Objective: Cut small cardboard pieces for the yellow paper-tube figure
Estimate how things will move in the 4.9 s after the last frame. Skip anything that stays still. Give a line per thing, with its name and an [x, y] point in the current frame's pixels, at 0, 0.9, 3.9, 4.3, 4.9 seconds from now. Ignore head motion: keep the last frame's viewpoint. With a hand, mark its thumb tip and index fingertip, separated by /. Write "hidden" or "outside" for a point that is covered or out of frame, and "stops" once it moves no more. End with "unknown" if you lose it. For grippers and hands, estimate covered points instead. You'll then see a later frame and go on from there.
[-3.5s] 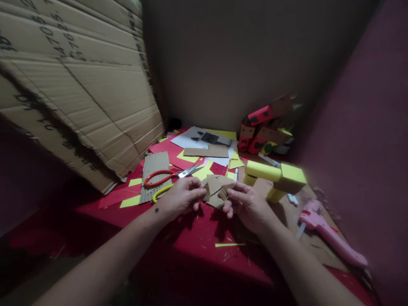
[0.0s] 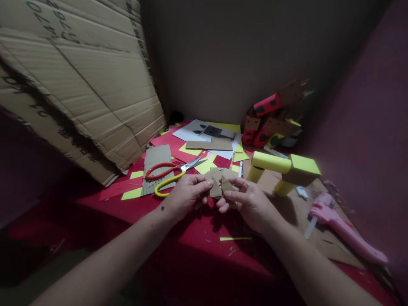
red and yellow handled scissors: [179, 169] [179, 169] hidden hidden [186, 174]
left hand: [216, 181]/[212, 192] [220, 192]/[217, 194] unknown
right hand: [223, 194]/[222, 182] [224, 187]/[225, 188] [229, 195]/[222, 189] [227, 194]/[221, 191] [228, 186]/[225, 191]

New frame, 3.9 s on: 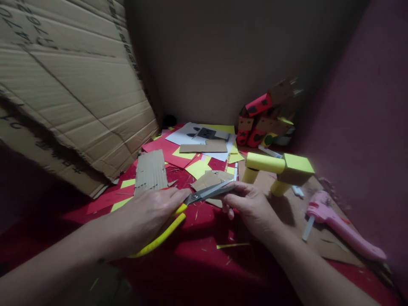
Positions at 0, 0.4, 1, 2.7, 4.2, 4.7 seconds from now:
red and yellow handled scissors: hidden hidden [178, 181] [196, 201] [193, 205] [192, 206]
small pointed cardboard piece: [223, 193] [223, 194] [218, 192] [229, 185] stops
right hand: [224, 200]/[216, 195] [222, 200]/[215, 196] [222, 191]/[220, 196] [230, 185]/[231, 182] stops

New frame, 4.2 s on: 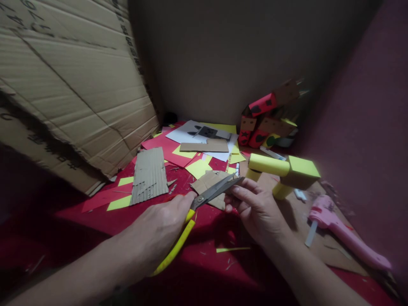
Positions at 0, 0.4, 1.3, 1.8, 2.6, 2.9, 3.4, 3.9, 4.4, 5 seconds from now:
red and yellow handled scissors: [194, 207] [192, 207] hidden hidden [193, 203] [187, 179] [184, 165] [182, 151] stops
small pointed cardboard piece: [231, 186] [231, 186] [230, 186] [233, 184] [230, 186] [228, 187] [222, 168] [224, 172] [223, 170] [220, 171]
small pointed cardboard piece: hidden hidden hidden hidden hidden hidden [219, 170] [207, 160] [209, 168] [213, 170]
right hand: [232, 187]/[232, 184] [230, 187]/[231, 184] [230, 187]/[231, 185] [231, 187]/[233, 184] [229, 187]/[229, 184] [227, 188]/[229, 187] [218, 171]/[218, 171] [220, 168]/[220, 159] [217, 171]/[216, 172] [221, 169]/[215, 170]

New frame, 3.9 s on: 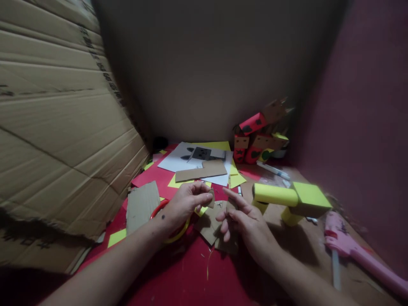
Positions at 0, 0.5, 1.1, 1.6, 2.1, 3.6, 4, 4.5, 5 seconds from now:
small pointed cardboard piece: [231, 209] [229, 207] [226, 210] [228, 210] [226, 209] [227, 213] [229, 211] [228, 207] [223, 217]
small pointed cardboard piece: [210, 198] [214, 206] [219, 210] [220, 211] [219, 211] [218, 213] [214, 211] [210, 212] [219, 214]
left hand: [215, 196]/[213, 196] [219, 202]/[217, 198] [224, 206]/[220, 206] [224, 208]/[219, 207] [223, 206]/[218, 207] [222, 206]/[215, 208] [216, 204]/[212, 207] [217, 206]/[215, 210] [221, 205]/[216, 215]
right hand: [227, 208]/[223, 191] [224, 211]/[221, 210] [227, 208]/[220, 208] [223, 217]/[218, 211] [227, 210]/[220, 210] [226, 222]/[216, 209] [228, 213]/[225, 209] [228, 210]/[229, 216] [227, 209]/[216, 224]

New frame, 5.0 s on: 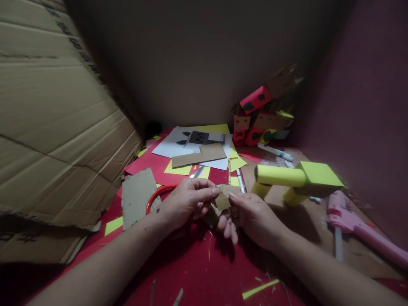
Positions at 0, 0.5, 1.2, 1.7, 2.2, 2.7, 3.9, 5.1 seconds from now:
red and yellow handled scissors: [175, 188] [175, 188] [175, 188] [175, 188] [175, 188] [175, 188] [175, 188] [184, 188]
small pointed cardboard piece: [223, 201] [222, 201] [226, 201] [223, 198] [223, 201] [222, 201] [224, 198] [233, 198]
left hand: [220, 189]/[215, 199] [222, 190]/[219, 195] [223, 198]/[225, 195] [223, 191]/[218, 202] [225, 190]/[217, 204] [224, 190]/[216, 205] [223, 195]/[220, 196] [176, 199]/[176, 196]
right hand: [227, 193]/[216, 209] [228, 199]/[214, 209] [227, 201]/[226, 207] [224, 205]/[228, 201] [220, 206]/[224, 214] [220, 210]/[225, 217] [227, 200]/[231, 205] [228, 202]/[230, 201]

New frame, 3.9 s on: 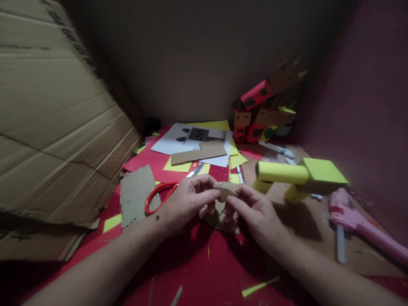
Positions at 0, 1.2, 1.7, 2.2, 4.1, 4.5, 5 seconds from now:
red and yellow handled scissors: [177, 185] [182, 185] [184, 217] [194, 226] [194, 223] [194, 223] [194, 205]
small pointed cardboard piece: [224, 196] [232, 196] [229, 196] [232, 196] [229, 197] [229, 200] [227, 200]
left hand: [222, 192]/[219, 193] [175, 196]/[175, 193] [182, 225]/[194, 211] [187, 239]/[198, 223] [183, 232]/[194, 225] [181, 236]/[194, 224] unknown
right hand: [226, 198]/[230, 203] [227, 200]/[230, 198] [231, 195]/[231, 193] [231, 196]/[230, 191] [230, 197]/[229, 192] [229, 198]/[228, 194] [228, 198]/[229, 199]

